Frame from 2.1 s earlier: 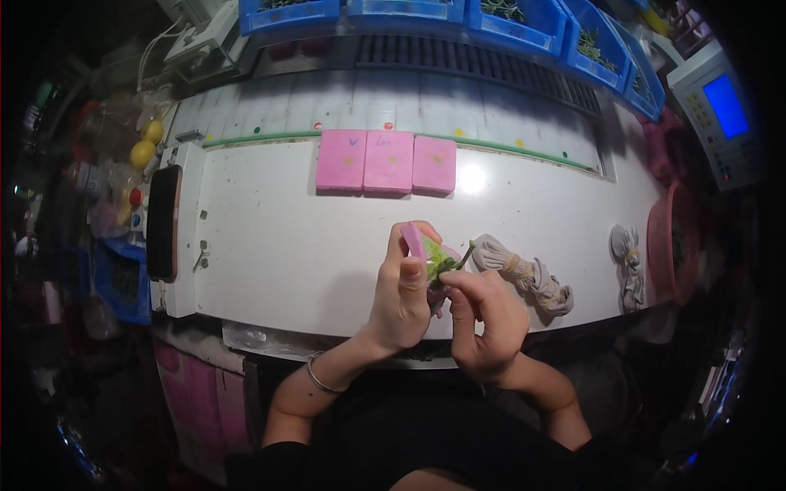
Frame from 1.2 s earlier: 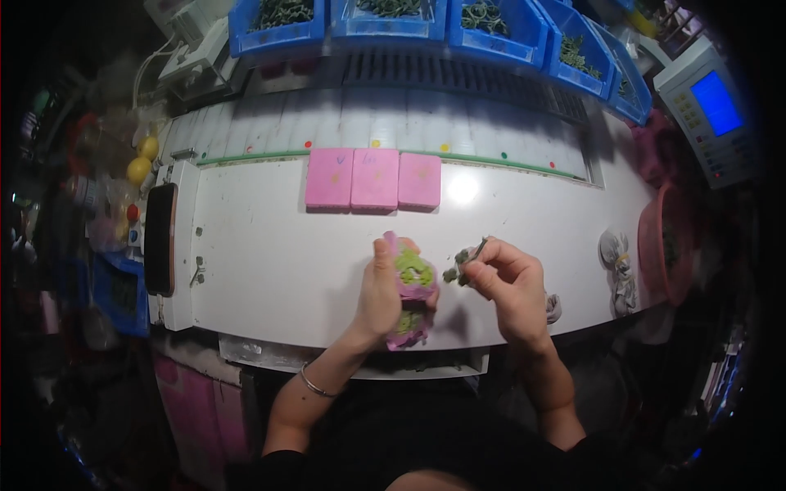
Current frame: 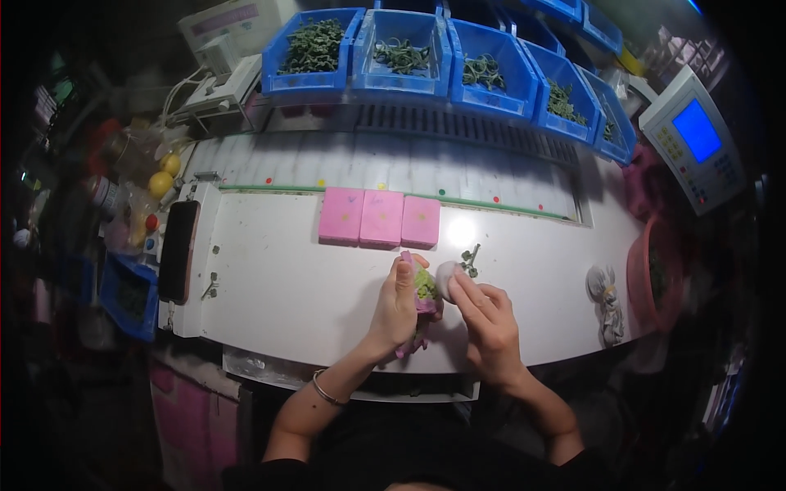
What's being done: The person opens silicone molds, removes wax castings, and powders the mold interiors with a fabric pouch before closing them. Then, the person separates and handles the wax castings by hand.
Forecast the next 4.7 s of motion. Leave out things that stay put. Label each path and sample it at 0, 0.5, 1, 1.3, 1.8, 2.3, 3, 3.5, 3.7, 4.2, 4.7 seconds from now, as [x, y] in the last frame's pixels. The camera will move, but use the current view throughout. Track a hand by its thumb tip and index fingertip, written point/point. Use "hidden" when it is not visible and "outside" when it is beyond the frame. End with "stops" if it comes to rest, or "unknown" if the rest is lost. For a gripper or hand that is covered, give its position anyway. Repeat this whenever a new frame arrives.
small pink silicone mold: [424, 301] [414, 305] [426, 310] [420, 314] [411, 289] [410, 298] [428, 321] [431, 316] [439, 317] [421, 309] [338, 286]
tied fabric powder pouch: [450, 281] [427, 291] [437, 278] [433, 277] [447, 327] [486, 316] [498, 318] stops
left hand: [404, 261]/[427, 272] [395, 262]/[426, 267] [407, 257]/[444, 269] [410, 258]/[441, 264] [400, 264]/[404, 240] [395, 269]/[400, 244] [405, 320]/[426, 299] [424, 332]/[428, 302] [427, 327]/[432, 304] [410, 298]/[414, 280] [319, 268]/[343, 258]
right hand: [462, 330]/[446, 290] [450, 330]/[435, 294] [472, 315]/[445, 281] [454, 323]/[435, 282] [436, 342]/[419, 315] [452, 342]/[447, 314] [439, 334]/[448, 318] [441, 325]/[454, 303] [452, 324]/[460, 303] [578, 244]/[589, 218] [693, 198]/[704, 200]

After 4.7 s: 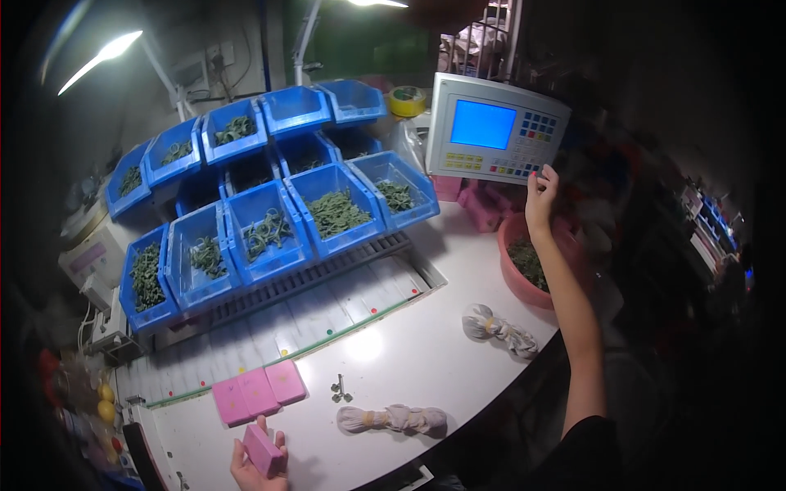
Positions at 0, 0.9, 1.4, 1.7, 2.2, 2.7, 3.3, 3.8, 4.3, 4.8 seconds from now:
small pink silicone mold: [262, 449] [143, 354] hidden hidden hidden hidden hidden hidden hidden hidden
small pink silicone mold: [285, 382] [286, 379] [295, 421] [303, 447] [303, 451] [302, 449] [306, 451] [313, 447] stops
left hand: [240, 442]/[253, 429] [149, 357]/[132, 352] [312, 426]/[299, 403] [326, 447]/[291, 414] [332, 480]/[288, 441] [311, 453]/[289, 435] [302, 454]/[293, 441] [301, 449]/[299, 466] [301, 447]/[309, 465] [296, 446]/[309, 463]
right hand: [532, 173]/[545, 164] [322, 389]/[299, 370] [312, 426]/[275, 400] [319, 465]/[328, 444] [308, 472]/[328, 456] [317, 454]/[315, 448] [332, 453]/[315, 431] [328, 456]/[329, 454] [319, 452]/[333, 460] [322, 451]/[329, 456]

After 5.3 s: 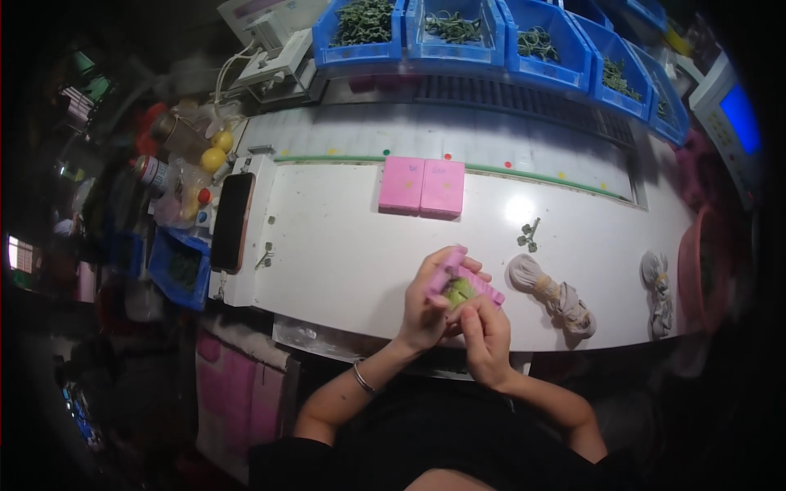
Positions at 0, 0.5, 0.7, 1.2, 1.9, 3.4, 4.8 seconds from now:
small pink silicone mold: [462, 285] [474, 311] [483, 304] [476, 279] [476, 283] [469, 275] [468, 256]
tied fabric powder pouch: [553, 293] [553, 293] [553, 293] [553, 293] [553, 293] [521, 275] [494, 298]
green wax casting sprig: [452, 287] [470, 299] [478, 310] [475, 282] [481, 278] [521, 233] [521, 233]
left hand: [433, 293]/[462, 256] [421, 274]/[490, 262] [431, 304]/[489, 244] [436, 247]/[480, 254] [446, 242]/[481, 258] [446, 227]/[476, 240] [451, 222]/[483, 227]
right hand: [465, 309]/[452, 316] [498, 281]/[485, 272] [505, 268]/[467, 294] [495, 301]/[491, 288] [486, 305]/[483, 287] [536, 306]/[524, 265] [494, 320]/[473, 288]

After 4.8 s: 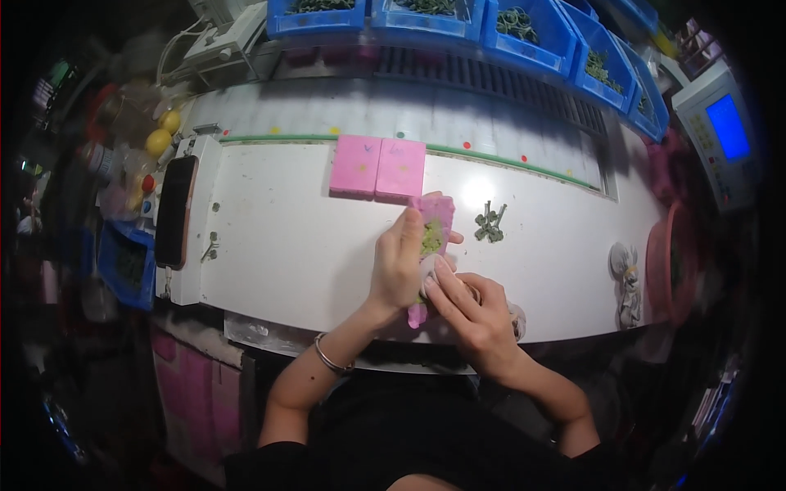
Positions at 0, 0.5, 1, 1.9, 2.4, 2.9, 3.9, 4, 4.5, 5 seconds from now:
small pink silicone mold: [430, 252] [420, 254] [447, 266] [236, 89] [229, 81] hidden hidden hidden hidden hidden
large pink silicone mold with handwriting: [400, 168] [400, 168] [400, 168] [400, 168] [395, 169] [412, 247] [400, 283] [399, 282] [404, 283] [376, 271]
tied fabric powder pouch: [454, 288] [474, 271] [498, 291] stops
green wax casting sprig: hidden hidden hidden hidden hidden hidden hidden hidden [388, 281] [351, 246]
left hand: [408, 209]/[443, 213] [397, 214]/[428, 213] [460, 296]/[446, 216] [248, 100]/[228, 92] [405, 190]/[393, 152] [418, 271]/[420, 201] [408, 310]/[388, 251] [406, 293]/[388, 249] [382, 282]/[378, 250] [291, 253]/[398, 231]
right hand: [456, 314]/[433, 281] [466, 311]/[457, 265] [450, 284]/[457, 260] [436, 260]/[433, 220] [416, 209]/[418, 144] [415, 293]/[418, 240] [399, 307]/[403, 302] [406, 302]/[401, 296] [435, 301]/[417, 278] [418, 340]/[404, 360]

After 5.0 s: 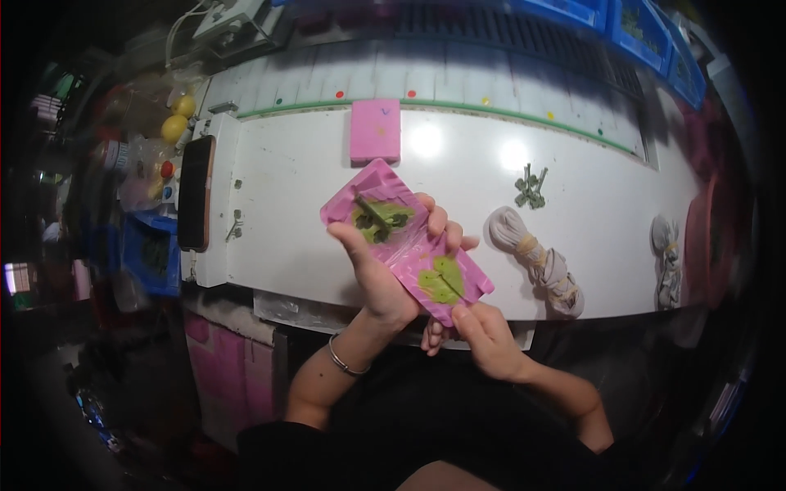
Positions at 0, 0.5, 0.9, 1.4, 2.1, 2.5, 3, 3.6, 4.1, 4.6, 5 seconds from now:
large pink silicone mold with handwriting: [405, 245] [440, 261] [456, 259] [476, 275] [462, 255] [467, 249] [458, 240] [481, 290] [447, 254] [458, 250] [459, 256]
tied fabric powder pouch: [536, 259] [536, 259] [536, 259] [536, 259] [536, 259] [536, 259] [536, 259] [536, 259] [520, 243] [481, 225] [475, 221]
green wax casting sprig: [377, 218] [434, 218] [452, 219] [488, 258] [474, 232] [482, 232] [522, 194] [514, 198] stops
left hand: [313, 230]/[428, 200] [376, 201]/[468, 210] [395, 198]/[480, 216] [463, 222]/[492, 225] [439, 204]/[481, 221] [455, 208]/[469, 238] [433, 186]/[469, 217] [460, 237]/[496, 210] [396, 190]/[470, 224] [425, 190]/[472, 216] [424, 191]/[479, 215]
right hand: [452, 318]/[437, 338] [471, 236]/[465, 216] [478, 242]/[490, 233] [537, 202]/[528, 203] [522, 189]/[508, 180] [489, 207]/[497, 214] [526, 184]/[533, 185] [532, 125]/[525, 131] [520, 251]/[513, 219] [489, 259]/[475, 222] [488, 258]/[476, 216]

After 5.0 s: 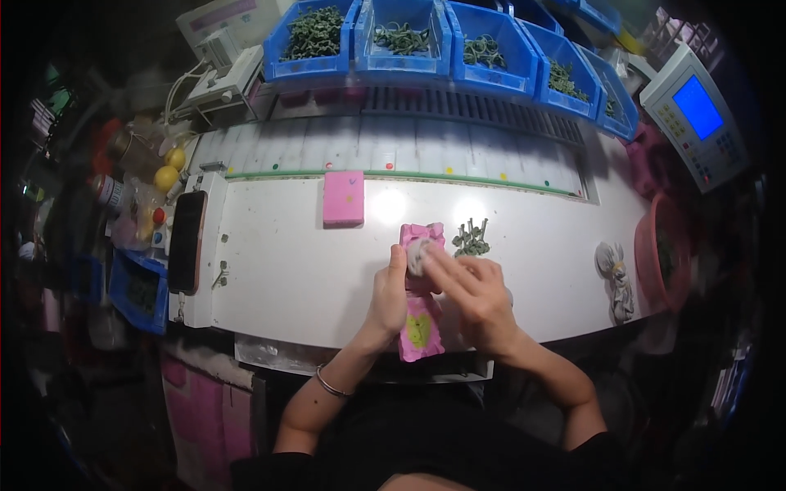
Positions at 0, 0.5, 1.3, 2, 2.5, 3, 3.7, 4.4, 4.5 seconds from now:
large pink silicone mold with handwriting: [420, 293] [407, 269] [413, 267] [419, 293] [426, 301] [439, 327] [449, 320] stops
tied fabric powder pouch: [431, 263] [422, 291] [423, 304] [444, 270] [530, 295] stops
left hand: [390, 242]/[437, 261] [371, 229]/[390, 214] [374, 231]/[420, 241] [390, 236]/[430, 257] [415, 250]/[444, 267] [452, 302]/[455, 282] [443, 299]/[447, 271] stops
right hand: [446, 295]/[432, 259] [468, 327]/[434, 286] [460, 339]/[424, 304] [450, 302]/[433, 277] [476, 292]/[474, 262] [457, 279]/[457, 279] [461, 282]/[457, 260] [459, 303]/[456, 283] [460, 301]/[456, 281]

